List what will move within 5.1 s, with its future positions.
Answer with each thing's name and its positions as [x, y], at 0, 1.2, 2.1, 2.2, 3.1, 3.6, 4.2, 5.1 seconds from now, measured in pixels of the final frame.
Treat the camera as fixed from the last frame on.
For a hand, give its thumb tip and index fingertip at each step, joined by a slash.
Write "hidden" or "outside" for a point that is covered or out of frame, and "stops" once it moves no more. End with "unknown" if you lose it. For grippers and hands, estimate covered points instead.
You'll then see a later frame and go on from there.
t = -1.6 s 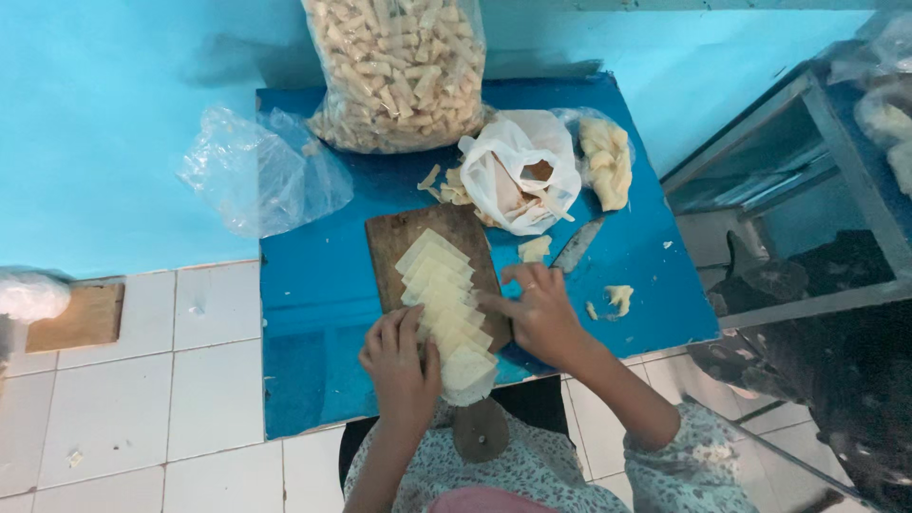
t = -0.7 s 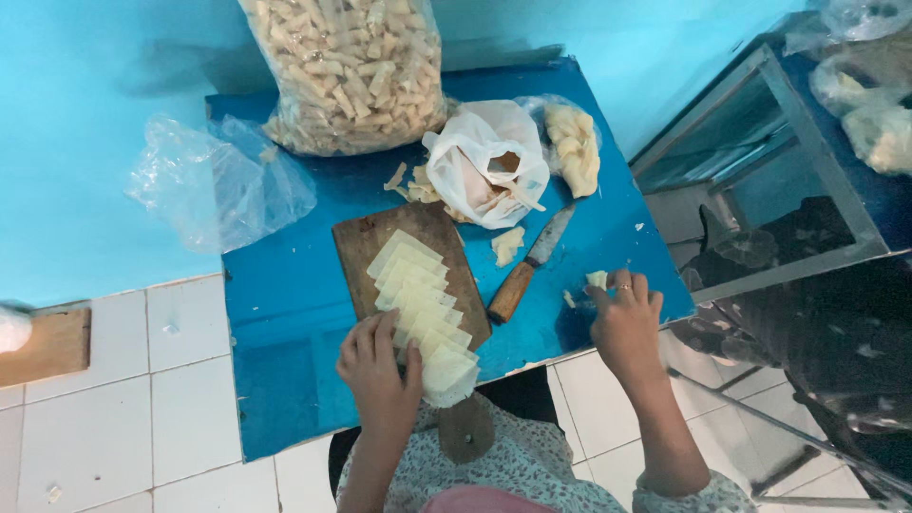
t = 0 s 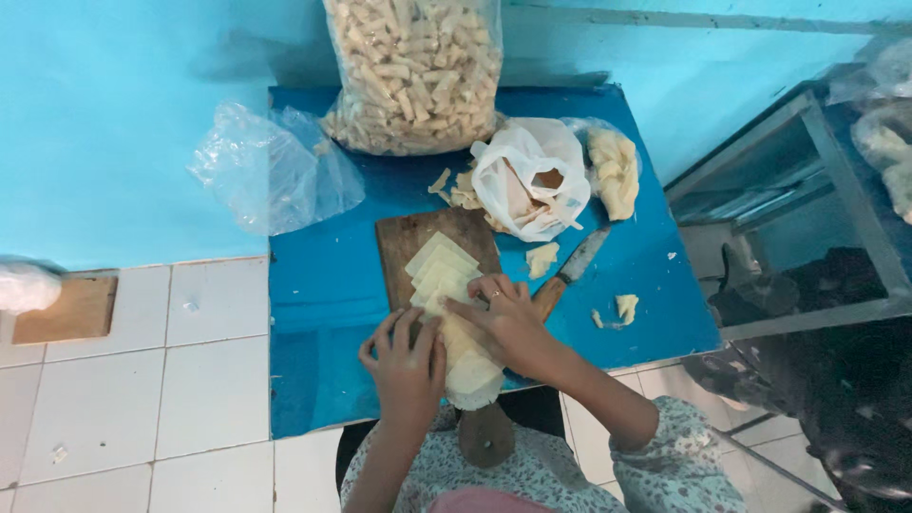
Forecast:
right hand: [478, 333]/[447, 302] [643, 344]/[620, 304] [482, 314]/[446, 286] [479, 309]/[446, 282] [491, 281]/[456, 246] [499, 267]/[456, 257] [490, 265]/[458, 248] [475, 257]/[439, 225]

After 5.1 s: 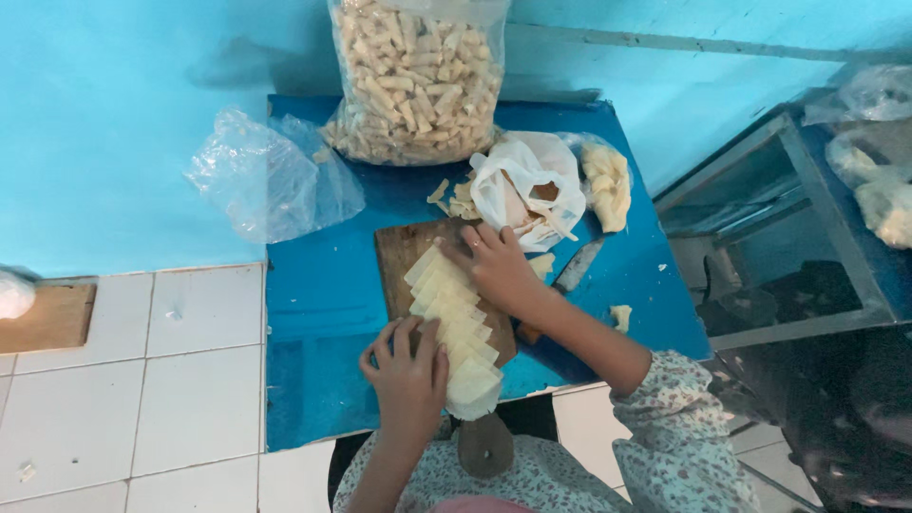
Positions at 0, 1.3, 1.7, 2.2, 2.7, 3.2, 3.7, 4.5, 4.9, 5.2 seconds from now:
white plastic spoon: [553, 224] [539, 202] [553, 209] [553, 208] [548, 208] [555, 207] [512, 330] [470, 393] [470, 391] [520, 308]
left hand: [443, 351]/[434, 323] [427, 352]/[416, 322] [426, 396]/[405, 383] [445, 406]/[420, 398] [442, 398]/[425, 386] [437, 395]/[419, 374] [435, 406]/[415, 377] [433, 398]/[415, 372] stops
right hand: [469, 267]/[435, 235] [547, 208]/[550, 180] [568, 200]/[583, 172] [564, 192]/[586, 170] [554, 198]/[564, 175] [576, 189]/[599, 165] [550, 321]/[562, 294] [523, 401]/[531, 398] [526, 395]/[536, 392] [564, 318]/[594, 313]

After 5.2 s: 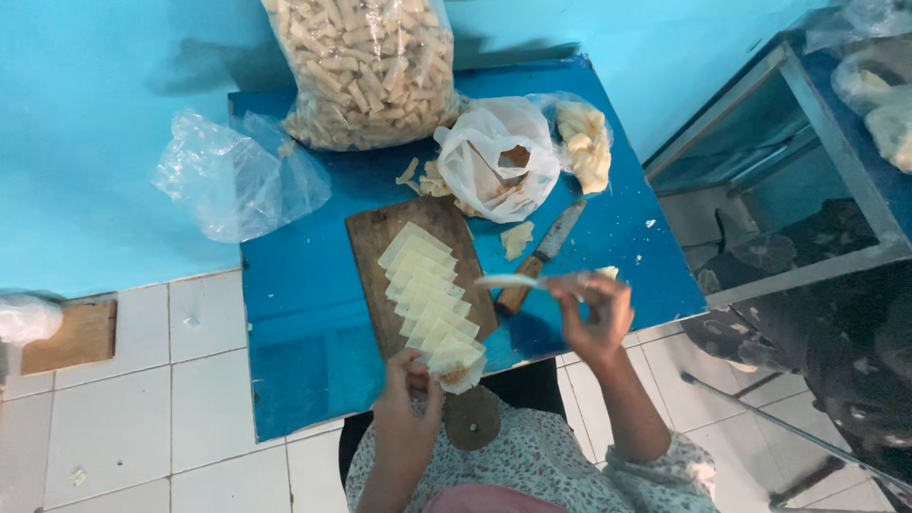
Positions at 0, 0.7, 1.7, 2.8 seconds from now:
white plastic spoon: [510, 281] [509, 191] stops
left hand: [435, 378]/[418, 355] [444, 384]/[429, 359] [451, 391]/[451, 374] [451, 390]/[451, 377]
right hand: [557, 287]/[585, 278] [487, 377]/[502, 342] [466, 397]/[474, 373] [470, 385]/[477, 358]

